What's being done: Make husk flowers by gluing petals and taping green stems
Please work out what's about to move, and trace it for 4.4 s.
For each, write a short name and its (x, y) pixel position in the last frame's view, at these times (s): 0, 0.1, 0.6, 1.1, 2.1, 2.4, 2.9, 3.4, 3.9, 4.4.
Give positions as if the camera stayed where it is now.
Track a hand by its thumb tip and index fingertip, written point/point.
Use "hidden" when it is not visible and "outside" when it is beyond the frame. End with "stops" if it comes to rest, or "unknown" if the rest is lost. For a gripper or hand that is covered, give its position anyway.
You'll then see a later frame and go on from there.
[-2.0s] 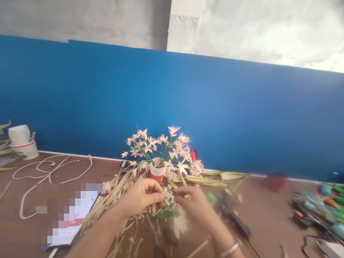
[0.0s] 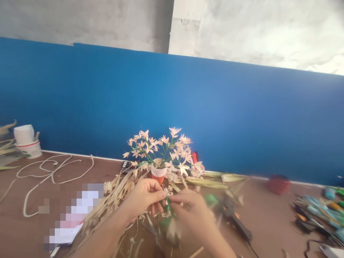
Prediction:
husk flower with green-taped wire stem: (169, 204) (168, 203) (168, 196) (169, 191) (168, 204) (168, 203) (170, 199) (169, 197) stops
left hand: (170, 193)/(162, 197) (169, 192)/(162, 196) (169, 192)/(164, 197) (170, 192)/(167, 194) (168, 202)/(168, 201) (168, 201)/(166, 202) (169, 196)/(166, 198) (169, 196)/(167, 196) stops
right hand: (173, 203)/(164, 203) (173, 203)/(163, 203) (171, 200)/(166, 202) (176, 191)/(169, 193) (170, 210)/(168, 209) (169, 208)/(167, 209) (172, 202)/(169, 204) (172, 200)/(169, 204) stops

